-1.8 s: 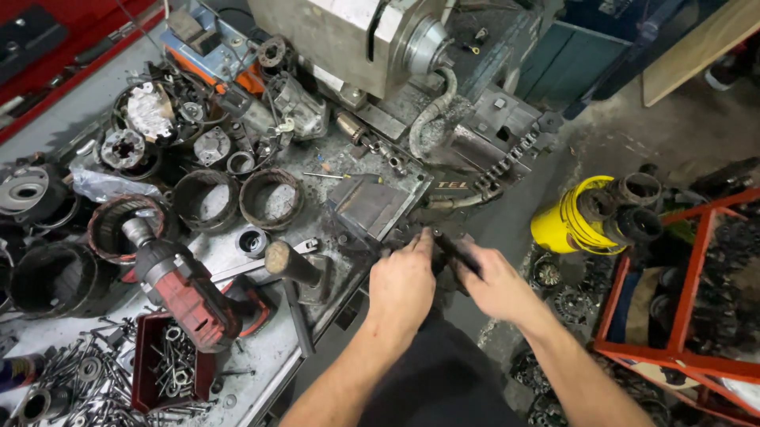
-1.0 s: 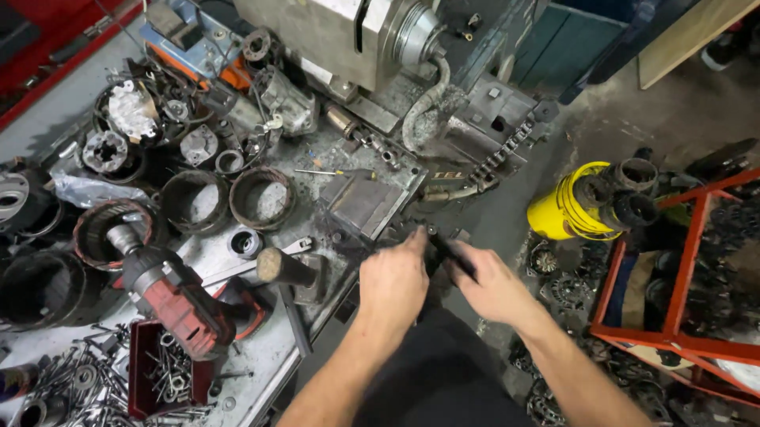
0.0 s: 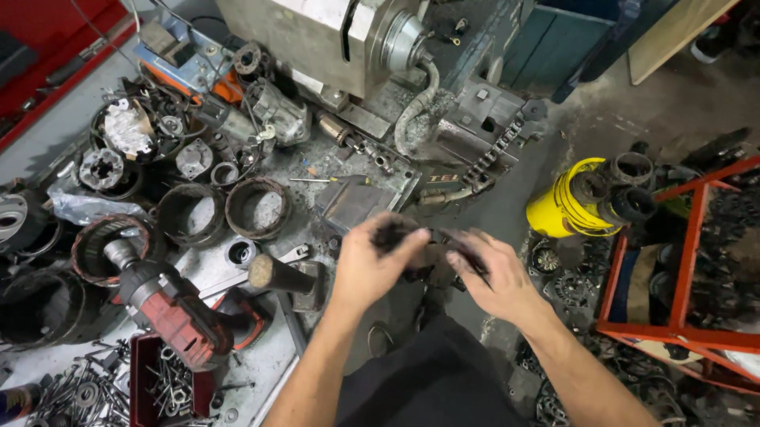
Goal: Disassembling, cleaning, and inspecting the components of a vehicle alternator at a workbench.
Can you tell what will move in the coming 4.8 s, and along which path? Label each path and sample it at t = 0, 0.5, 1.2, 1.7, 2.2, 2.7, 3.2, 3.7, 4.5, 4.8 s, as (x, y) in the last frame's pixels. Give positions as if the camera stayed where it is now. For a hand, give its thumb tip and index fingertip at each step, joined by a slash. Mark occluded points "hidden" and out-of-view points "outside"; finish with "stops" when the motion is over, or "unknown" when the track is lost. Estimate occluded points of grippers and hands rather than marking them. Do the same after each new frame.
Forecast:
dark strip of emery cloth: (435, 236) (422, 236) (423, 236) (425, 235) (420, 238) (422, 234) (414, 229) (417, 232) (417, 225) (426, 231)
left hand: (425, 242)/(418, 230) (403, 242)/(403, 236) (399, 237)/(400, 231) (400, 223)/(400, 218) (407, 219)/(401, 211) (410, 215)/(400, 209) (402, 207)/(395, 200) (404, 218)/(395, 209) (402, 208)/(391, 199) (419, 222)/(401, 196)
right hand: (448, 257)/(445, 239) (440, 237)/(442, 225) (447, 241)/(453, 229) (440, 244)/(451, 238) (438, 259)/(454, 255) (441, 258)/(456, 255) (430, 249)/(446, 248) (441, 257)/(457, 256) (434, 249)/(453, 247) (431, 246)/(446, 233)

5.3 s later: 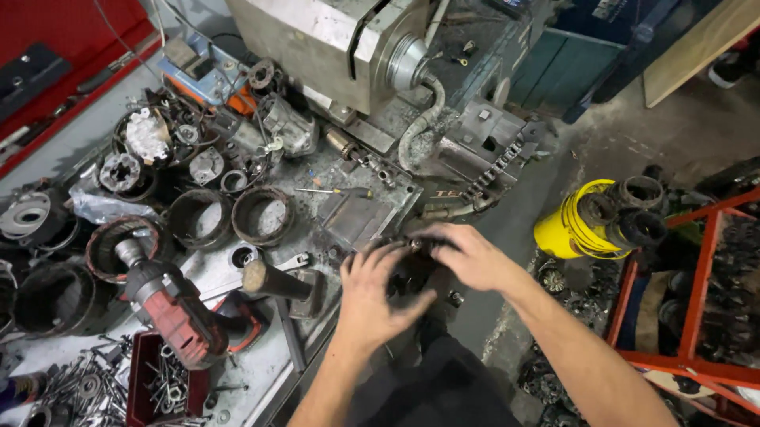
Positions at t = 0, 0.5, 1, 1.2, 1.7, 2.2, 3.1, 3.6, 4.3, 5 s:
dark strip of emery cloth: (427, 242) (433, 239) (431, 240) (430, 241) (421, 249) (429, 257) (419, 259) stops
left hand: (431, 292)/(411, 249) (428, 277)/(403, 235) (426, 265)/(410, 232) (419, 269)/(401, 237) (396, 257)/(390, 249) (408, 260)/(409, 252) (414, 268)/(414, 257) (408, 269)/(412, 258) (408, 263)/(409, 252) (404, 262)/(408, 250)
right hand: (427, 257)/(415, 237) (424, 248)/(422, 239) (417, 248)/(415, 238) (417, 251)/(412, 240) (421, 260)/(409, 251) (431, 280)/(419, 262) (411, 283)/(410, 253) (408, 275)/(409, 246) (419, 287)/(413, 267) (425, 292)/(414, 270)

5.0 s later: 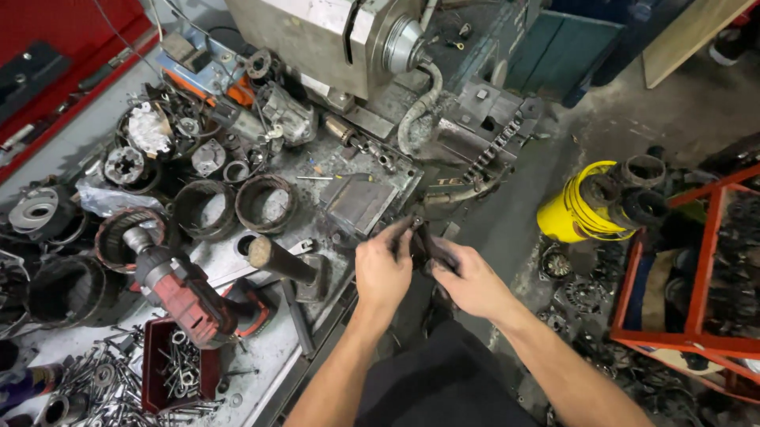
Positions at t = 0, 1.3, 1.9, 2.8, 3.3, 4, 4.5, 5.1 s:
dark strip of emery cloth: (422, 237) (407, 247) (400, 224) (398, 235) (407, 246) (415, 223) (420, 231) (411, 227)
left hand: (408, 238)/(412, 226) (422, 255)/(407, 241) (382, 219)/(373, 212) (386, 263)/(386, 257) (390, 283)/(383, 266) (402, 237)/(398, 228) (407, 249)/(404, 235) (401, 268)/(401, 253)
right hand: (430, 267)/(418, 246) (433, 280)/(425, 272) (410, 230)/(411, 214) (409, 231)/(418, 199) (426, 235)/(422, 215) (428, 232)/(426, 220) (417, 238)/(423, 229) (412, 225)/(416, 221)

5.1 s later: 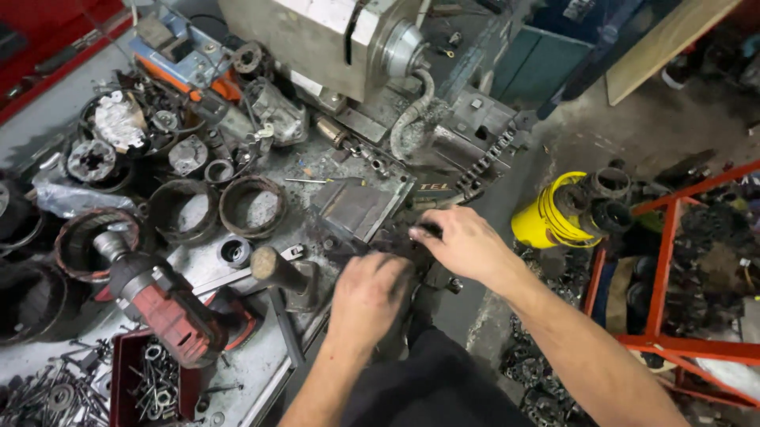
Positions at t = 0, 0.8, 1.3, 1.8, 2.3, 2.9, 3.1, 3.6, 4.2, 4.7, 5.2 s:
dark strip of emery cloth: (418, 235) (432, 230) (425, 227) (443, 261) (429, 258) (431, 265) (430, 256) (427, 263) (424, 264) (432, 264) (432, 262)
left hand: (410, 277)/(410, 263) (415, 286)/(388, 256) stops
right hand: (418, 233)/(420, 228) (429, 236)/(423, 234) (411, 231)/(425, 235) (413, 235)/(436, 226) (414, 237)/(425, 225) (407, 241)/(426, 228) (419, 227)/(443, 227) (418, 230)/(444, 231) (423, 229)/(447, 235) (432, 236)/(443, 230) (417, 228)/(447, 229)

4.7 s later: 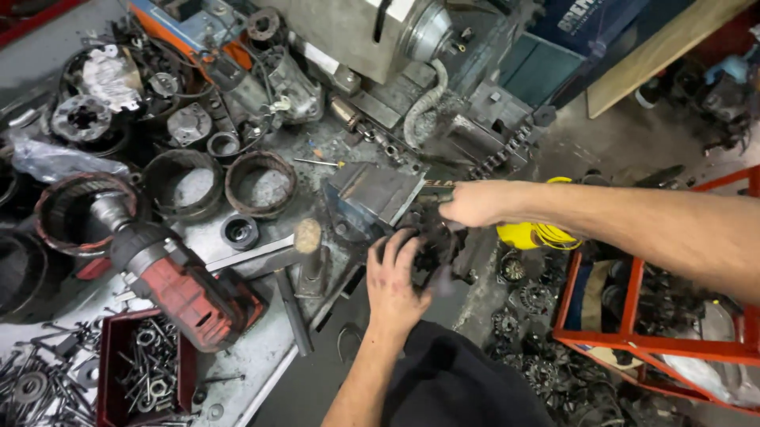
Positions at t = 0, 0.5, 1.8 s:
dark strip of emery cloth: (449, 249) (452, 247) (471, 221)
left hand: (440, 272)/(424, 240) (441, 268)/(425, 237) (471, 227)/(457, 198)
right hand: (451, 221)/(463, 216) (440, 211)/(468, 214) (482, 245)/(458, 207)

